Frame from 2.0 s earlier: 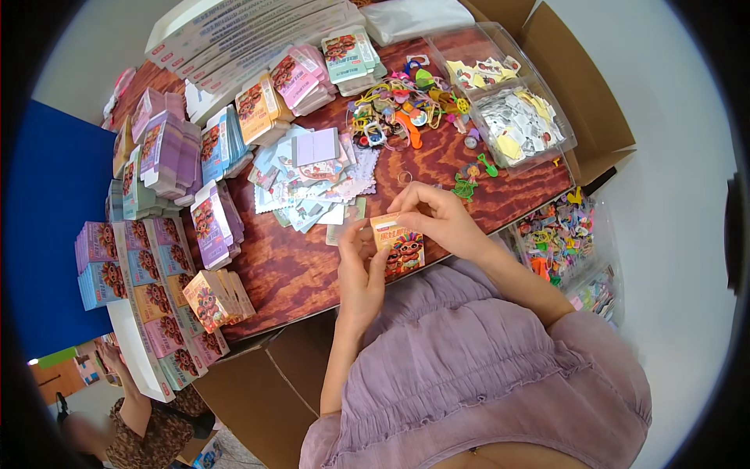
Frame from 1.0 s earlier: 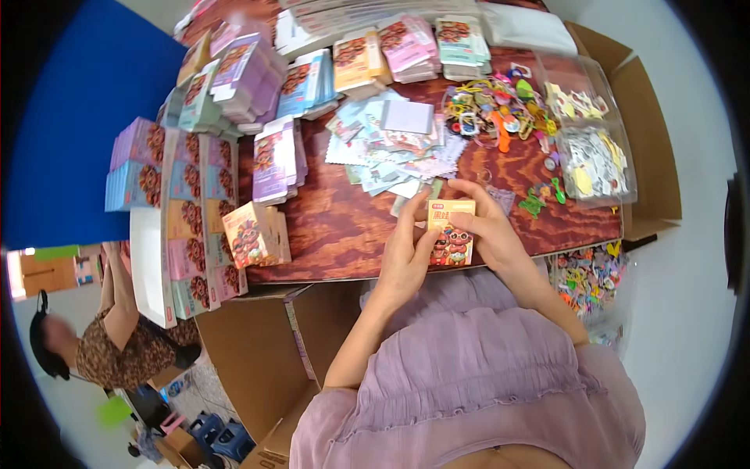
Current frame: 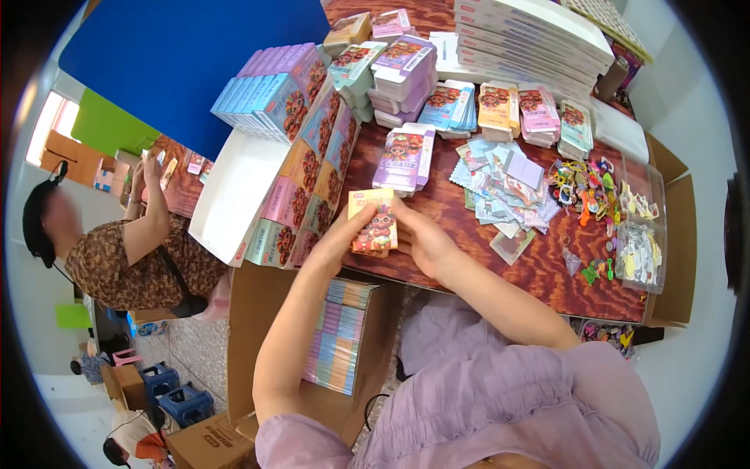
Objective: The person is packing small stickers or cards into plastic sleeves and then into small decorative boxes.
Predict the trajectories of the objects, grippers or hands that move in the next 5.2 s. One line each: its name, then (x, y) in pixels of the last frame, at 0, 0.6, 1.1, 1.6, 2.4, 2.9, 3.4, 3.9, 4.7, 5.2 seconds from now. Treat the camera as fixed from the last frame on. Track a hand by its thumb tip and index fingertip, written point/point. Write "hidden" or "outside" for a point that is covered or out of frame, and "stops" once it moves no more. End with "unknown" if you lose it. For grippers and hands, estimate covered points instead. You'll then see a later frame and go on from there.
small orange box: (374, 223) (439, 261) (451, 266) (322, 225) (257, 162) (241, 146) (267, 141) stops
stack of small orange boxes: (367, 238) (411, 230) (420, 234) (254, 186) (231, 152) (214, 143) (228, 125) stops
left hand: (370, 203)/(375, 203) (460, 275)/(375, 229) (466, 276)/(389, 231) (358, 211)/(212, 213) (286, 168)/(191, 150) (288, 173)/(219, 142) (213, 165)/(225, 164) (207, 149)/(236, 135) (207, 137)/(194, 132) (390, 130)/(374, 89)
right hand: (399, 197)/(386, 201) (440, 199)/(409, 198) (439, 206)/(415, 203) (243, 126)/(230, 142) (198, 151)/(212, 138) (227, 190)/(225, 182) (238, 200)/(235, 180) (272, 202)/(266, 203) (247, 215)/(253, 211) (376, 240)/(369, 235)

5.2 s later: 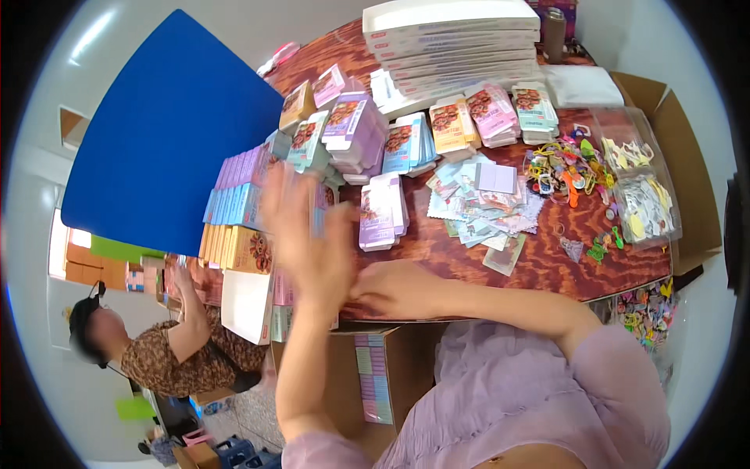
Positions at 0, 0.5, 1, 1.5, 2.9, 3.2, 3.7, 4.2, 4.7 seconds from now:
small stack of flat pink boxes: hidden hidden (474, 103) (461, 88) (432, 279) (441, 280) (443, 276) (423, 278) (429, 281)
small pink box: hidden hidden hidden hidden hidden (502, 281) (536, 287) (531, 284) (516, 285)
left hand: (328, 218)/(300, 191) (493, 103)/(464, 89) (485, 117)/(450, 86) (476, 101)/(438, 83) (448, 307)/(403, 265) (520, 311)/(512, 271) (476, 302)/(446, 264) (436, 294)/(390, 272) (508, 322)/(487, 275)
right hand: (362, 303)/(357, 300) (538, 263)/(533, 259) (534, 261)/(528, 258) (538, 258)/(533, 254) (528, 270)/(523, 264) (510, 277)/(509, 265) (543, 275)/(547, 269) (540, 273)/(545, 267) (523, 292)/(528, 286)

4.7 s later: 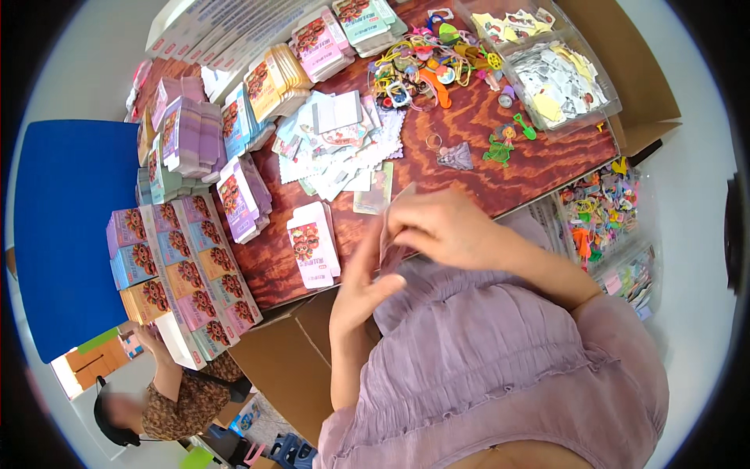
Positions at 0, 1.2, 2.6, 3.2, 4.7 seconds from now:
small pink box: (396, 229) (410, 232) (418, 237) (389, 194) (380, 208)
left hand: (400, 272)/(370, 220) (403, 248)/(375, 201) (410, 237)/(381, 194) (383, 222)/(360, 184) (399, 223)/(356, 193)
right hand: (401, 238)/(405, 229) (417, 203)/(418, 202) (414, 204)/(414, 202) (409, 179)/(403, 175) (387, 187)/(364, 162)

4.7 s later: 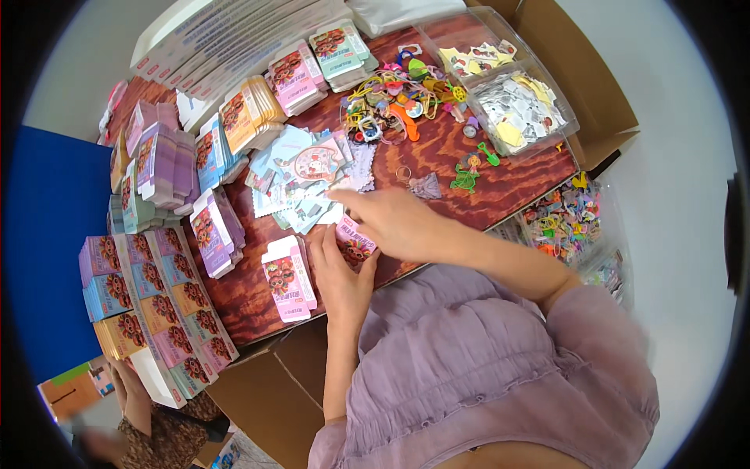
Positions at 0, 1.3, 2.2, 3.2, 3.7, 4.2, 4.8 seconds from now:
small pink box: (355, 238) (360, 234) (374, 240) (377, 223) (370, 223) (365, 228) (360, 228)
purple dress keychain: (423, 185) hidden (389, 226) hidden hidden hidden hidden
left hand: (374, 253)/(332, 225) (375, 255)/(333, 224) (392, 255)/(354, 227) (394, 248)/(356, 212) (388, 247)/(353, 211) (385, 251)/(348, 218) (377, 250)/(344, 218)
right hand: (362, 218)/(340, 194) (463, 142)/(461, 134) (386, 210)/(370, 203) (531, 119)/(533, 113) (534, 109)/(536, 99) (538, 99)/(536, 102) (542, 104)/(552, 117)

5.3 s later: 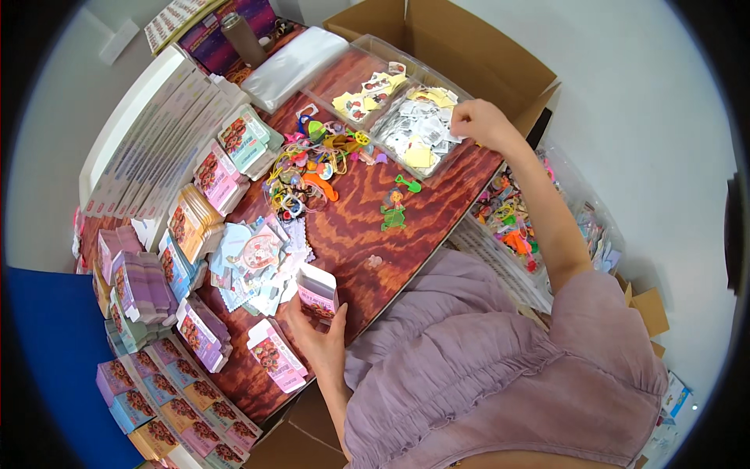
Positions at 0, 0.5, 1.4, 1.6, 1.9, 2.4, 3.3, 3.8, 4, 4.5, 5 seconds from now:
small pink box: (318, 294) (315, 295) (320, 294) (343, 276) (349, 278) (440, 197) (356, 240) (342, 265) (328, 271) (304, 264) (340, 268)
yellow-backed sticker: hidden hidden (427, 135) (395, 163) (405, 138) (424, 132) (349, 222) (339, 254) (327, 259) hidden hidden
left hand: (343, 308)/(300, 292) (340, 310)/(297, 295) (345, 310)/(300, 294) (358, 294)/(315, 278) (369, 296)/(329, 272) (442, 239)/(428, 182) (373, 252)/(324, 238) (370, 264)/(318, 265) (359, 275)/(307, 274) (236, 375)/(204, 356) (267, 354)/(204, 337)
right hand: (453, 130)/(455, 129) (441, 134)/(440, 129) (430, 133)/(434, 134) (402, 151)/(404, 152) (409, 137)/(413, 138) (428, 131)/(429, 132) (352, 219)/(353, 210) (327, 242)/(313, 238) (328, 253)/(312, 239) (342, 259)/(309, 215) (362, 269)/(327, 231)

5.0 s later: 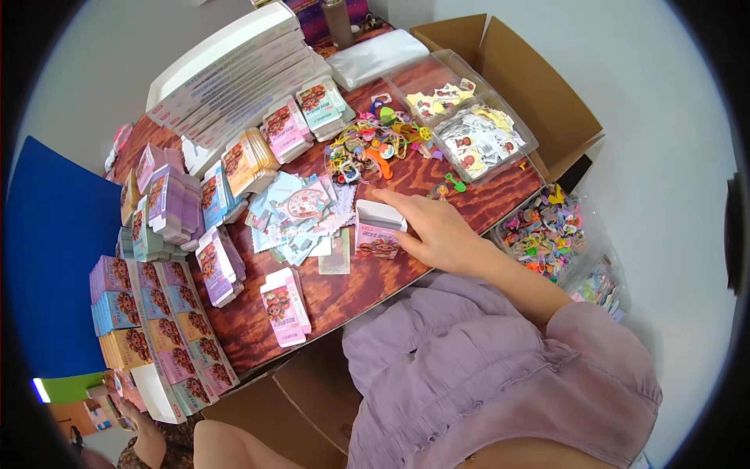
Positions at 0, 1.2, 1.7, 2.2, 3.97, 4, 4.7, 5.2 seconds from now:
small pink box: (379, 232) (378, 252) (364, 263) (379, 266) (240, 327) stops
small pink box: hidden hidden hidden hidden hidden hidden (348, 306) (368, 278)
left hand: (300, 272)/(241, 242) (372, 269)/(343, 235) (358, 279)/(337, 249) (374, 279)/(347, 244) (224, 329)/(214, 317) (226, 331)/(215, 321) (365, 305)/(361, 295) (355, 272)/(364, 261)
right hand: (397, 239)/(378, 195) (388, 228)/(384, 223) (379, 243)/(368, 233) (373, 241)/(374, 240) (313, 300)/(295, 277) (305, 305)/(285, 282) (339, 291)/(340, 284) (363, 257)/(353, 246)

